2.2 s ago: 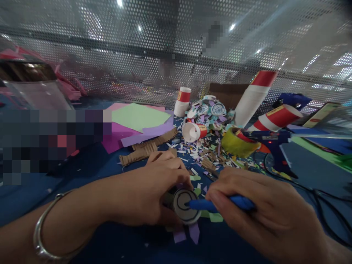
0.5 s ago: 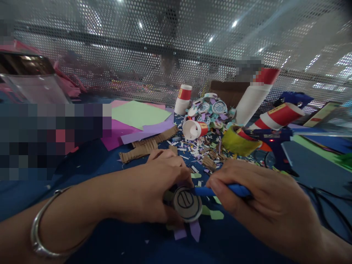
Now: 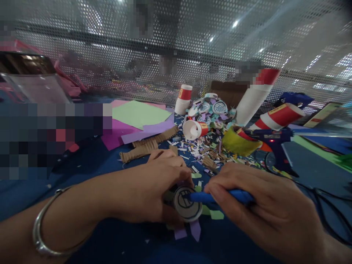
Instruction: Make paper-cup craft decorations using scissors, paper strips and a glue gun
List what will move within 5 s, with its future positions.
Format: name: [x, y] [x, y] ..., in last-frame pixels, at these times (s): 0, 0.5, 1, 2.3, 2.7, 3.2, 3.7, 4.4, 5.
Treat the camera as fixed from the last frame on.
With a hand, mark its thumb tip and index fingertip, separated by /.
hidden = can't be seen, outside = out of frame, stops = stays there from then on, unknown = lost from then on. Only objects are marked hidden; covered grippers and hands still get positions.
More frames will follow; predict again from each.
blue marker pen: [220, 197] [219, 204] [218, 194] [222, 201] [221, 202] [226, 198] [225, 202] [225, 198] [227, 201]
right hand: [212, 184]/[211, 199] [212, 190]/[215, 211] [212, 181]/[215, 196] [214, 184]/[217, 203] [213, 184]/[218, 204] [220, 181]/[225, 201] [219, 186]/[225, 206] [219, 181]/[223, 200] [221, 183]/[228, 207]

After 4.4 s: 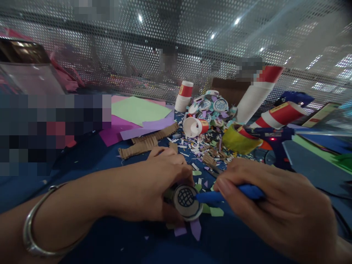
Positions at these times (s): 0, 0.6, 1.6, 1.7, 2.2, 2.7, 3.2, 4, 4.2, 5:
blue marker pen: [228, 195] [230, 198] [225, 203] [223, 204] [221, 202] [217, 196] [213, 192] [216, 190] [222, 191] [226, 192]
right hand: [221, 178]/[226, 197] [224, 180]/[231, 204] [219, 184]/[224, 204] [217, 187]/[221, 206] [215, 186]/[218, 207] [208, 182]/[207, 196] [208, 181]/[206, 193] [211, 178]/[210, 191] [219, 179]/[220, 194] [220, 179]/[223, 195]

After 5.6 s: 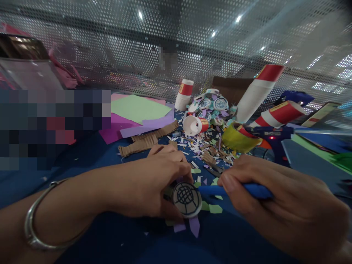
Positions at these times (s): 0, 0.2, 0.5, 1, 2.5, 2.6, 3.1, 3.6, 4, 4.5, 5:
blue marker pen: [233, 191] [232, 192] [230, 194] [227, 194] [220, 196] [220, 197] [222, 206] [230, 204] [228, 208] [230, 206] [225, 209]
right hand: [225, 174]/[230, 193] [227, 175]/[235, 198] [224, 176]/[231, 198] [220, 177]/[228, 198] [213, 186]/[214, 199] [212, 186]/[211, 197] [215, 188]/[214, 208] [223, 185]/[228, 208] [220, 189]/[226, 211] [227, 185]/[237, 212] [221, 190]/[225, 213]

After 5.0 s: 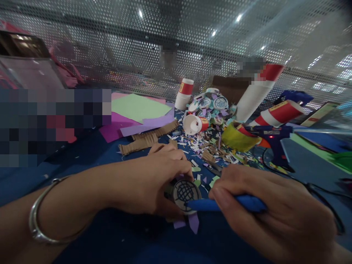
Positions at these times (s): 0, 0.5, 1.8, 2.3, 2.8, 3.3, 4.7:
blue marker pen: [224, 205] [219, 203] [213, 192] [213, 185] [215, 183] [213, 184] [226, 185]
right hand: [221, 187]/[224, 209] [212, 185]/[212, 206] [206, 179]/[207, 193] [208, 175]/[210, 188] [207, 172]/[210, 186] [207, 173]/[209, 185] [218, 171]/[220, 187]

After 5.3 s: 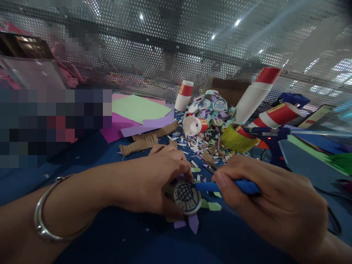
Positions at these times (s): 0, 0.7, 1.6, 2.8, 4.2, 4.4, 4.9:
round white paper cup base: [187, 196] [187, 196] [186, 196] [181, 144] [219, 129] stops
blue marker pen: [226, 187] [230, 193] [235, 184] [258, 115] hidden [248, 123] [222, 154]
left hand: [188, 219]/[190, 186] [188, 220]/[191, 186] [185, 219]/[191, 184] [188, 150]/[182, 130] [208, 111]/[208, 112] [207, 133]/[200, 139] [195, 145]/[186, 151]
right hand: [219, 174]/[222, 190] [223, 177]/[227, 195] [227, 170]/[231, 188] [252, 122]/[245, 116] unknown

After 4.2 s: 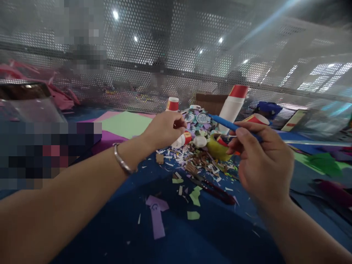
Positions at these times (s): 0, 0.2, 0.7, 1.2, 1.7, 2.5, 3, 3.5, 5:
blue marker pen: hidden [209, 143] [200, 167] [207, 171] stops
purple paper scrap with smiley: [157, 214] [157, 214] [157, 214] [158, 216] [188, 193] [206, 217] stops
short corrugated cardboard strip: [120, 165] [120, 165] [120, 165] [120, 165] [120, 165] [120, 165] [124, 165] [129, 173] hidden
red and white paper cup: [181, 139] [181, 139] [181, 139] [181, 139] [181, 139] [181, 139] [181, 139] [181, 139] [190, 141]
left hand: [184, 131]/[185, 131] [181, 151]/[177, 156] [172, 162]/[165, 167] [157, 218]/[161, 205] [191, 195]/[184, 189] [148, 139]/[147, 142] [145, 154]/[143, 152] [138, 140]/[142, 138] [183, 124]/[187, 134]

